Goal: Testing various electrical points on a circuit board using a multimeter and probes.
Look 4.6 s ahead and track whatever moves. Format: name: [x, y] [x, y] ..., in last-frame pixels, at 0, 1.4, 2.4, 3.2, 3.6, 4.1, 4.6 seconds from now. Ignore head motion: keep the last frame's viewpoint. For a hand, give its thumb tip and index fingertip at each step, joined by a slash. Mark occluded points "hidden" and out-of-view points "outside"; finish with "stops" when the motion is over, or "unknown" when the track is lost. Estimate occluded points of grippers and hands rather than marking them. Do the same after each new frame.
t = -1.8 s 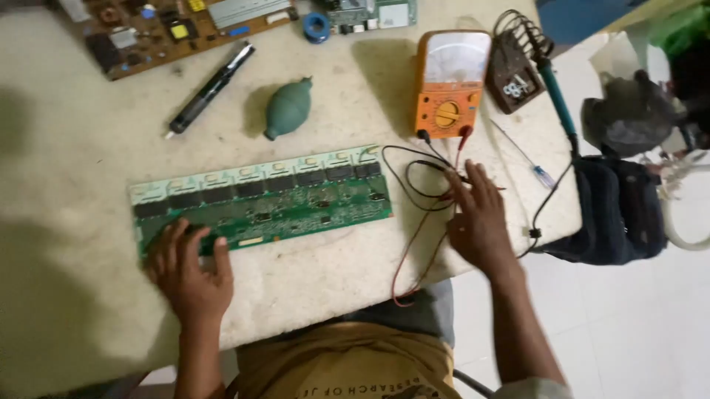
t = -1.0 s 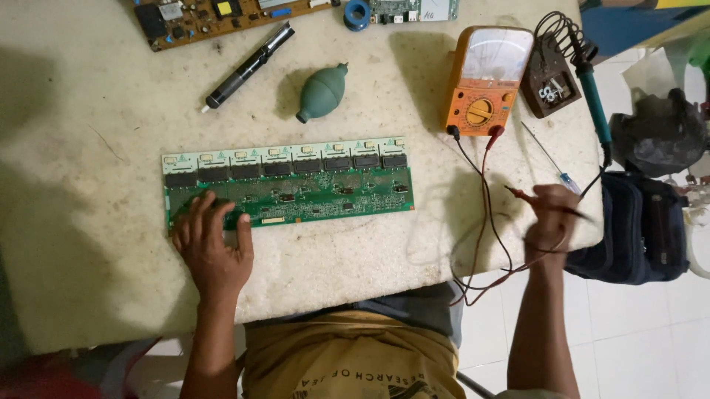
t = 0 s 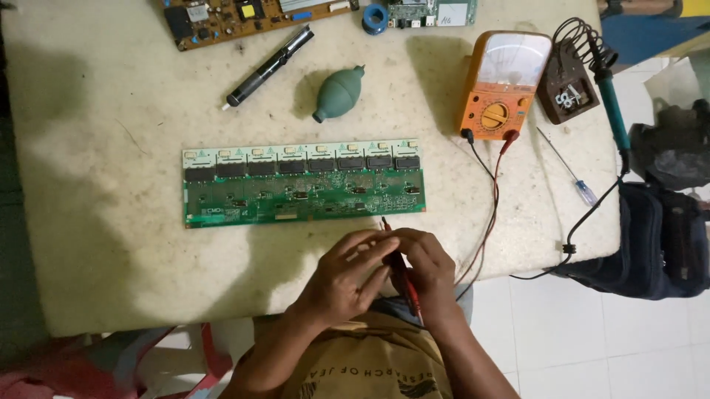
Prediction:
red multimeter probe: [406, 283] [422, 227] [424, 230] [449, 211] [444, 214] stops
black multimeter probe: [394, 257] [358, 203] [358, 206] [287, 241] [270, 249] [289, 252] [280, 263]
left hand: [386, 266]/[397, 241] [371, 201]/[371, 195] [369, 204]/[369, 201] [295, 239]/[295, 230] [288, 245]/[300, 240] [294, 239]/[307, 234] [282, 238]/[295, 228]
right hand: [385, 252]/[385, 241] [407, 217]/[414, 217] [407, 221]/[413, 219] [445, 192]/[440, 175] [432, 199]/[429, 193] [432, 197]/[428, 194] [429, 201]/[437, 185]

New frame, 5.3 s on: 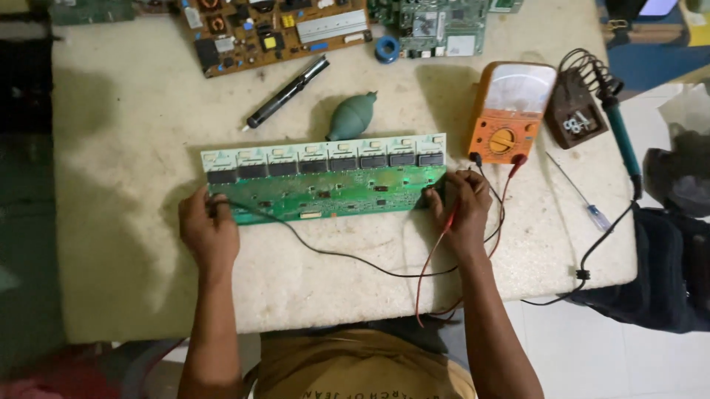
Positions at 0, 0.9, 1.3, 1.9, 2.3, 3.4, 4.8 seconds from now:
left hand: [221, 199]/[210, 189] [213, 212]/[209, 193] stops

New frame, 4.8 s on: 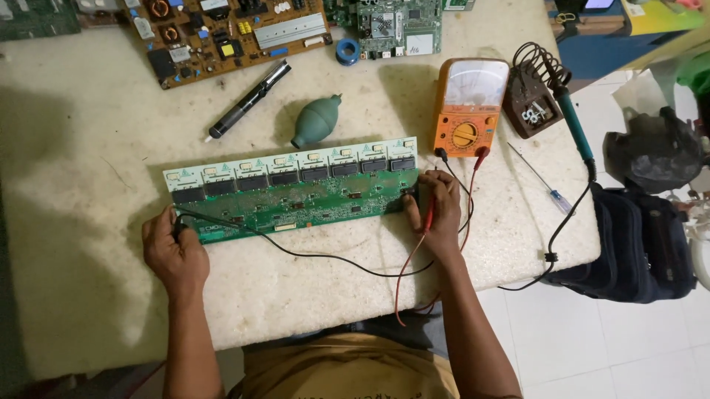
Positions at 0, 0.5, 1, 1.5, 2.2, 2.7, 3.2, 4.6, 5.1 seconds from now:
long green circuit board: [295, 191] [295, 190] [296, 191] [296, 190] [295, 191] [295, 191] [307, 206] stops
red multimeter probe: [430, 209] [430, 211] [429, 211] [430, 211] [429, 211] [430, 211] [434, 225] [354, 239] [354, 238]
black multimeter probe: [179, 225] [177, 225] [177, 226] [178, 226] [177, 228] [177, 227] [187, 245] [290, 213] [291, 214]
left hand: [181, 230]/[173, 208] [181, 230]/[174, 208] [182, 230]/[174, 208] [181, 231]/[173, 207] [181, 230]/[175, 208] [180, 231]/[172, 207] [191, 247]/[186, 225] [305, 211]/[297, 209] [310, 212]/[302, 212]
right hand: [405, 197]/[419, 178] [405, 198]/[420, 179] [405, 198]/[420, 179] [404, 198]/[419, 179] [405, 198]/[419, 178] [404, 199]/[419, 180] [416, 207]/[426, 191] [336, 229]/[339, 226] [336, 230]/[338, 225]

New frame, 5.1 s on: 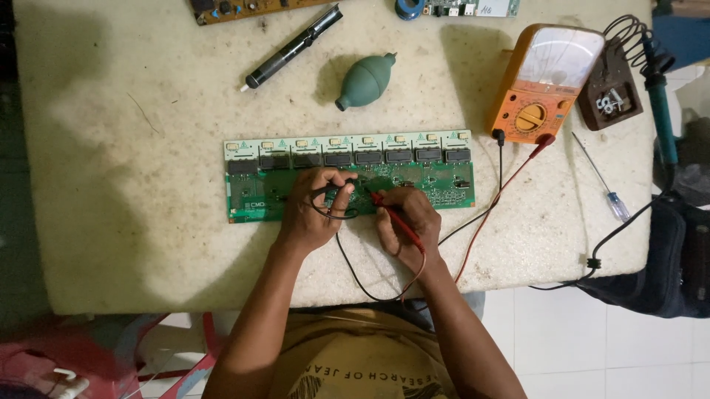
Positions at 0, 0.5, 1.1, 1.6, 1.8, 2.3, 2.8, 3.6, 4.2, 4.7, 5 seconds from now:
red multimeter probe: [399, 221] [399, 220] [400, 221] [468, 224] [505, 216] [486, 210] [488, 212] [510, 240] [494, 233] stops
black multimeter probe: [333, 186] [335, 187] [336, 187] [304, 196] [261, 217] [243, 192] [225, 205] [273, 227] [275, 212] [277, 212] [341, 225]
left hand: [354, 186]/[344, 185] [354, 187]/[346, 188] [354, 187]/[347, 189] [326, 186]/[317, 191] [282, 202]/[273, 208] [243, 186]/[246, 171] [232, 192]/[234, 179] [287, 211]/[278, 198] [288, 204]/[280, 191] [291, 204]/[283, 191] [356, 216]/[358, 200]
right hand: [381, 210]/[383, 204] [381, 209]/[383, 203] [380, 209]/[383, 204] [457, 199]/[462, 198] [503, 187]/[502, 176] [463, 181]/[481, 173] [463, 184]/[483, 177] [490, 215]/[492, 211] [473, 208]/[481, 210] stops

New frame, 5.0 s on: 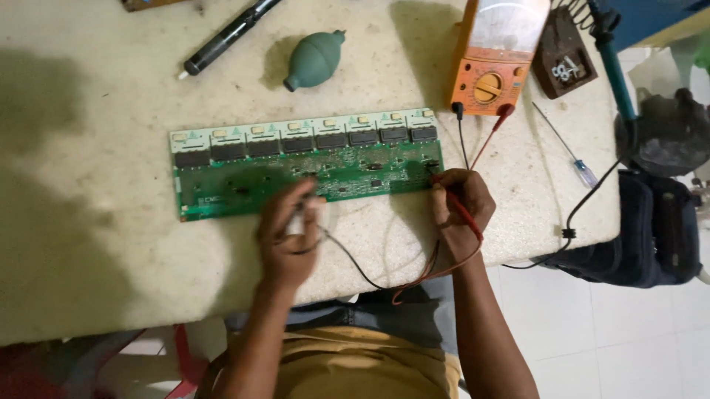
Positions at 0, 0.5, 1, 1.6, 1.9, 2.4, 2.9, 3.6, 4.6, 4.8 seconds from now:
black multimeter probe: [296, 213] [349, 209] [350, 210] [353, 209] [352, 210] [353, 209] [332, 218] [285, 221] stops
left hand: [312, 202]/[312, 185] [363, 195]/[364, 179] [364, 194]/[365, 179] [364, 192]/[366, 179] [365, 192]/[367, 179] [364, 192]/[367, 180] [345, 203]/[347, 187] [297, 206]/[294, 192] stops

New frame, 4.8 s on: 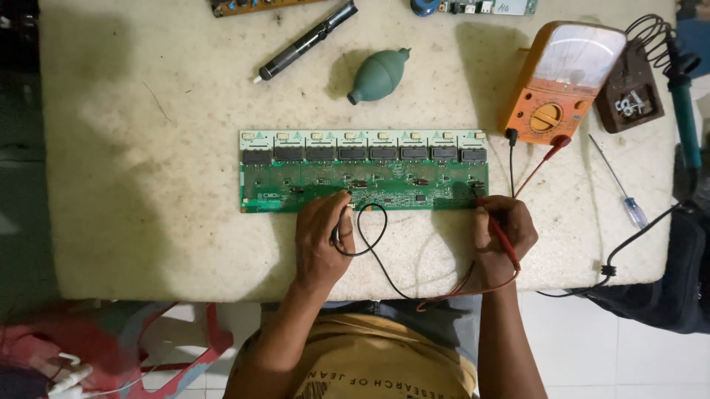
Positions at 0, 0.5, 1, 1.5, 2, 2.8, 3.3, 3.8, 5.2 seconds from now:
black multimeter probe: [338, 221] [339, 225] [320, 227] [263, 226] stops
left hand: [347, 209]/[349, 196] [348, 216]/[348, 200] [330, 221]/[331, 206] [276, 217]/[276, 206] [277, 214]/[277, 206] [286, 214]/[283, 204] [284, 218]/[282, 205] stops
right hand: [478, 205]/[483, 209] [489, 216]/[487, 208] [483, 213]/[484, 206] [482, 208]/[484, 206] [497, 210]/[484, 213] [486, 210]/[488, 207] [489, 212]/[488, 207] [483, 208]/[490, 211] [486, 213]/[487, 208]

